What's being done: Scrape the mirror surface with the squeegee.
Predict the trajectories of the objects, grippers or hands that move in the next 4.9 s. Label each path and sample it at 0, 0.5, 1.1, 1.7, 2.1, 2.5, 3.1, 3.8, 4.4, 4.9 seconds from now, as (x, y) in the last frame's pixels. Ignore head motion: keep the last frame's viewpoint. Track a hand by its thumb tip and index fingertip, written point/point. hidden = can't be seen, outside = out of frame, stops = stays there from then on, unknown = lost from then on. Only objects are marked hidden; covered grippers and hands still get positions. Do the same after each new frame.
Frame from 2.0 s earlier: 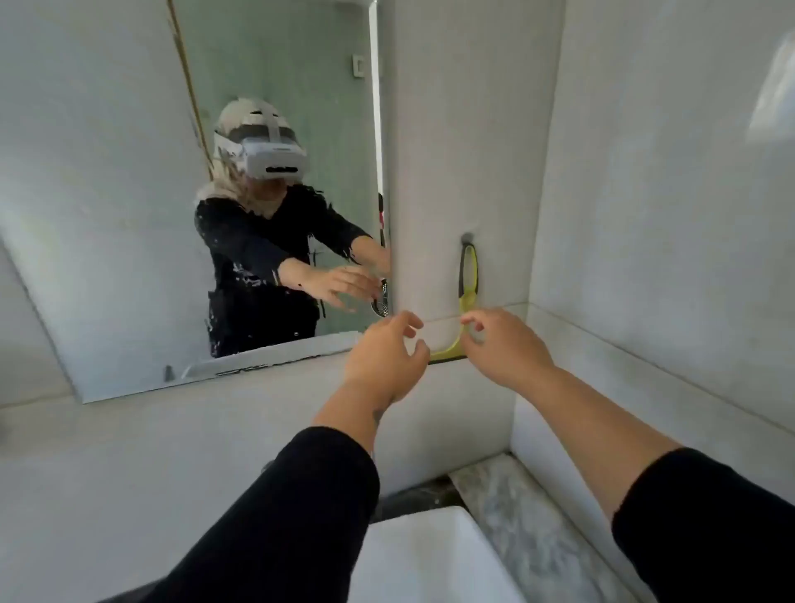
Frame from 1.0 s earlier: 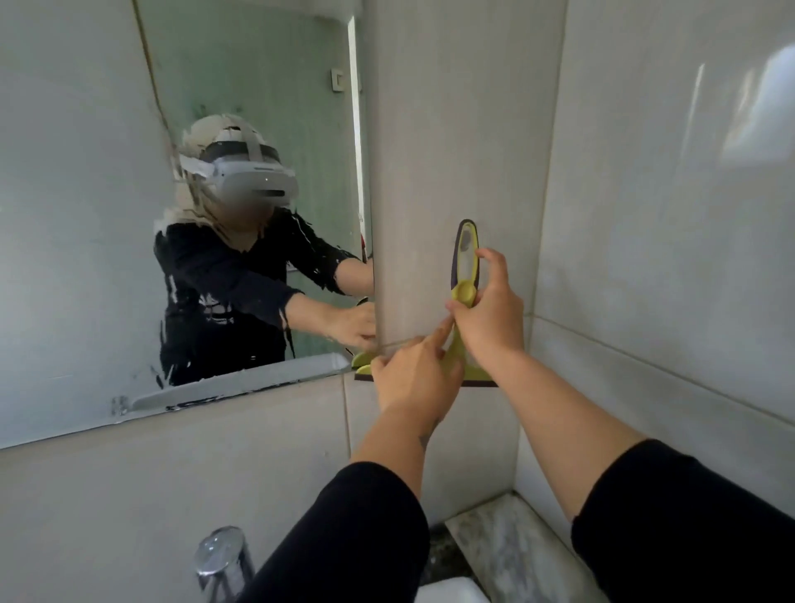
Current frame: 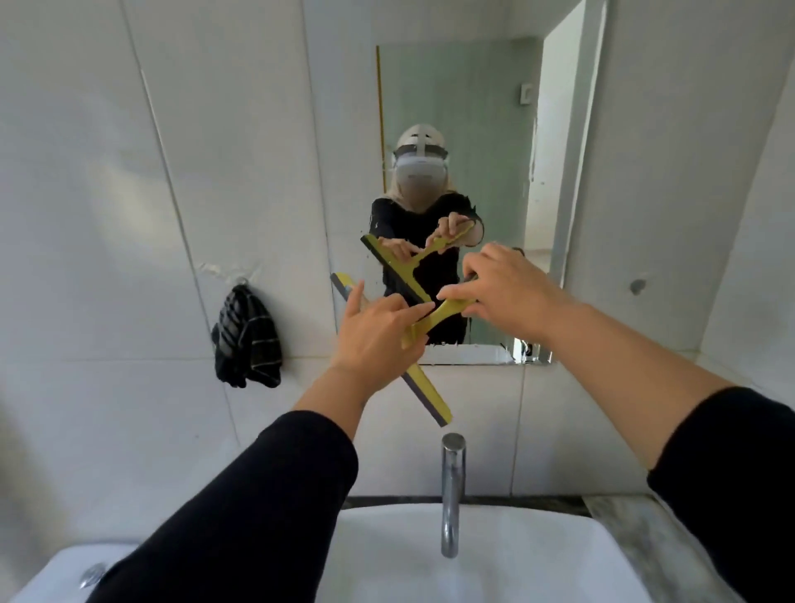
yellow squeegee: (420, 327) (435, 167) (352, 36) outside (405, 2) (465, 8) (557, 32) (488, 96) (428, 104) (392, 123)
left hand: (426, 329)/(432, 298) (377, 249)/(363, 212) (396, 217)/(374, 161) (389, 179)/(362, 118) (395, 175)/(368, 115) (393, 187)/(375, 119) (394, 181)/(374, 119) (396, 180)/(375, 118) (373, 161)/(346, 114) (343, 145)/(324, 115)
right hand: (457, 303)/(436, 286) (483, 162)/(473, 144) (403, 46)/(355, 9) (389, 3)/outside (448, 25)/outside (498, 32)/outside (570, 63)/(572, 23) (472, 123)/(497, 93) (414, 136)/(436, 100) (396, 157)/(395, 114)

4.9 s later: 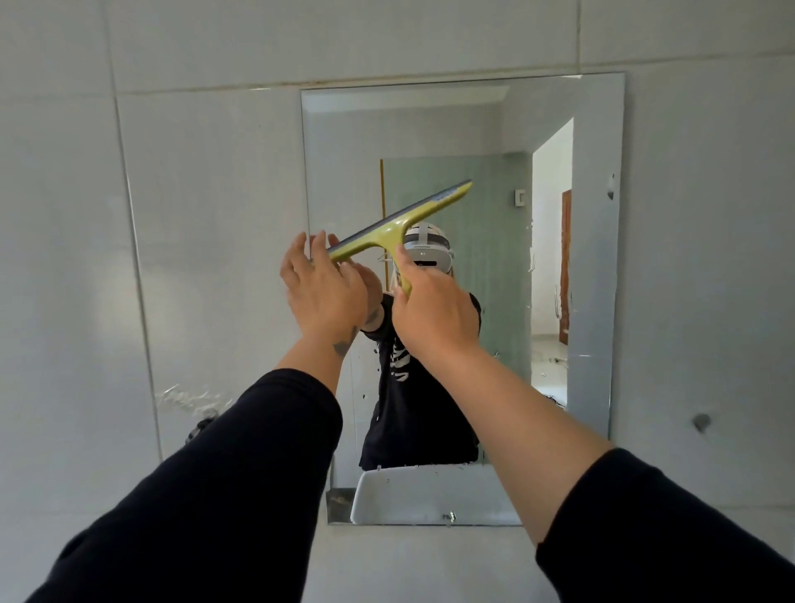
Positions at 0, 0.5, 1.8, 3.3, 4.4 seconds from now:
yellow squeegee: (394, 242) (440, 266) (534, 325) (490, 373) (510, 434)
left hand: (338, 264)/(318, 231) (361, 281)/(369, 227) (377, 261)/(368, 225) (389, 375)/(388, 322) (390, 359)/(386, 322)
right hand: (399, 279)/(398, 233) (475, 295)/(449, 258) (520, 364)/(535, 324) (529, 404)/(501, 362) (497, 472)/(511, 429)

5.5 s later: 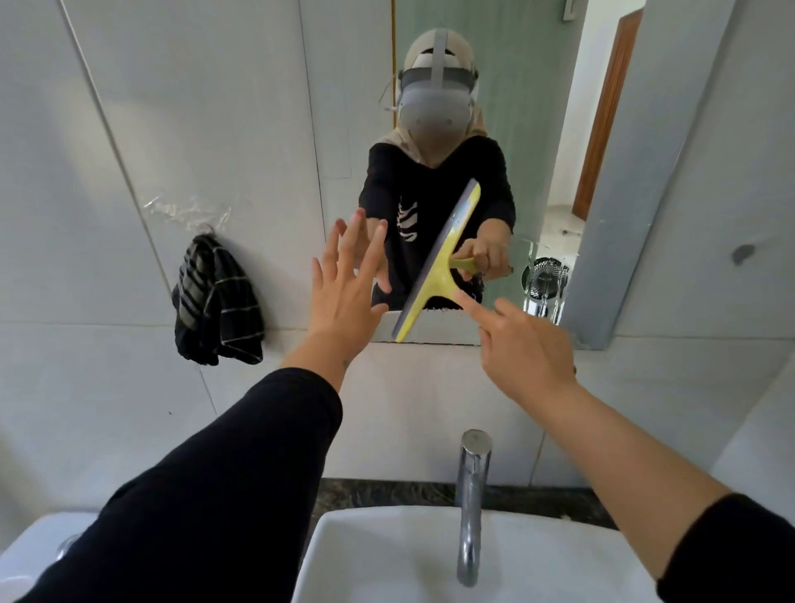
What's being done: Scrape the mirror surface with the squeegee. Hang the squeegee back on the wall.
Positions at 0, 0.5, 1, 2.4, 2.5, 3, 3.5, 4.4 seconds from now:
yellow squeegee: (447, 287) (493, 293) (557, 304) (586, 352) (589, 367) (648, 403) (695, 433) (727, 372)
left hand: (382, 303)/(377, 226) (406, 313)/(386, 237) (448, 305)/(439, 232) (485, 305)/(513, 237) (488, 306)/(514, 238) (593, 348)/(610, 292) (650, 353)/(635, 308) (631, 406)/(652, 380)
right hand: (494, 338)/(459, 292) (537, 326)/(506, 292) (585, 342)/(566, 300) (588, 392)/(590, 350) (591, 405)/(592, 364) (683, 446)/(662, 408) (742, 451)/(748, 394) (719, 277)/(761, 255)

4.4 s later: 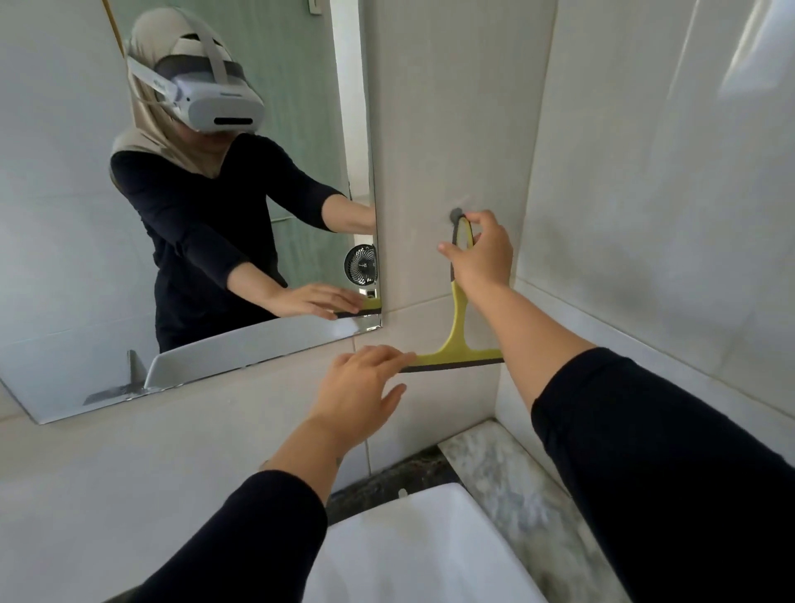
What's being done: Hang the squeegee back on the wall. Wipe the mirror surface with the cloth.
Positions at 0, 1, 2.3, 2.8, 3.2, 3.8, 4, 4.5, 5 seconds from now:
yellow squeegee: (458, 323) (377, 248) stops
left hand: (403, 378)/(416, 347) (306, 374)/(314, 355) outside outside outside outside outside outside outside
right hand: (440, 241)/(464, 217) (325, 352)/(350, 316) outside outside unknown

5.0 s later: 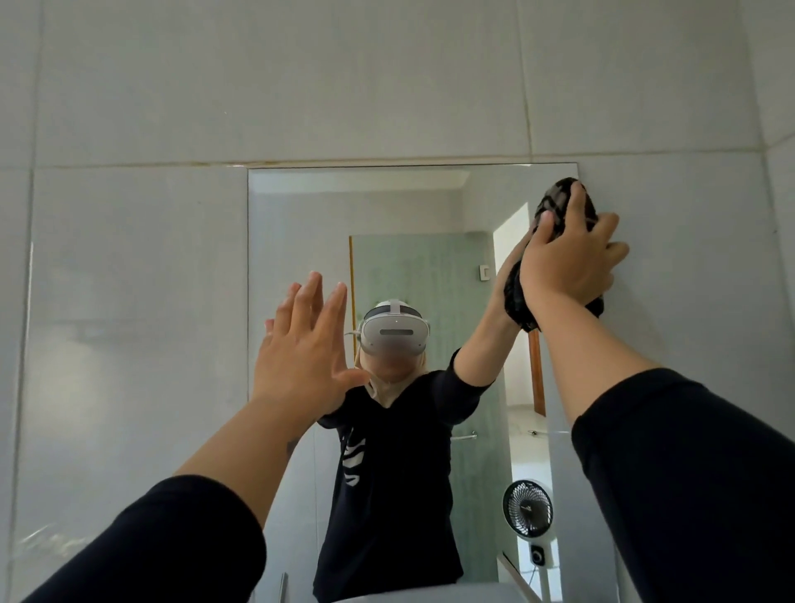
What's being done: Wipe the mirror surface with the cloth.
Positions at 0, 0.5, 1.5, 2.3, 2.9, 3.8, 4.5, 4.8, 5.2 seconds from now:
black striped cloth: (559, 252) (381, 265) (491, 323) (501, 397) (321, 432) (565, 490) (468, 547) (353, 548) outside
left hand: (373, 371)/(337, 277) (299, 350)/(285, 283) (328, 426)/(277, 352) (332, 428)/(281, 354) (249, 478)/(222, 403) (360, 568)/(324, 482) (299, 600)/(272, 525) outside/(237, 567) outside
right hand: (556, 214)/(583, 188) (342, 232)/(351, 193) (450, 293)/(454, 257) (479, 360)/(495, 325) (279, 438)/(264, 388) (537, 458)/(549, 419) (435, 513)/(447, 470) (312, 544)/(302, 494) outside/(318, 576)

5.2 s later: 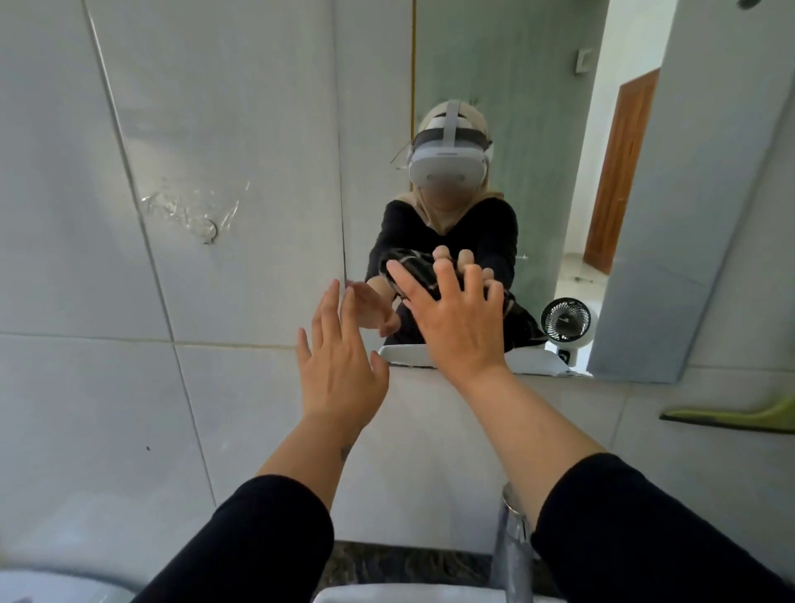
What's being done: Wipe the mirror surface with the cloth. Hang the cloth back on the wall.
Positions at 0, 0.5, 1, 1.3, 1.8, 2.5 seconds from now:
black striped cloth: (455, 296) (628, 351) (552, 377) (424, 371) (237, 315) (217, 310)
left hand: (377, 347)/(344, 284) (406, 387)/(377, 323) (393, 390)/(374, 325) (339, 404)/(326, 345) (196, 286)/(186, 263) (190, 363)/(179, 308)
right hand: (421, 308)/(405, 256) (605, 327)/(636, 293) (531, 358)/(562, 325) (389, 388)/(396, 328) (230, 275)/(218, 231) (250, 366)/(257, 317)

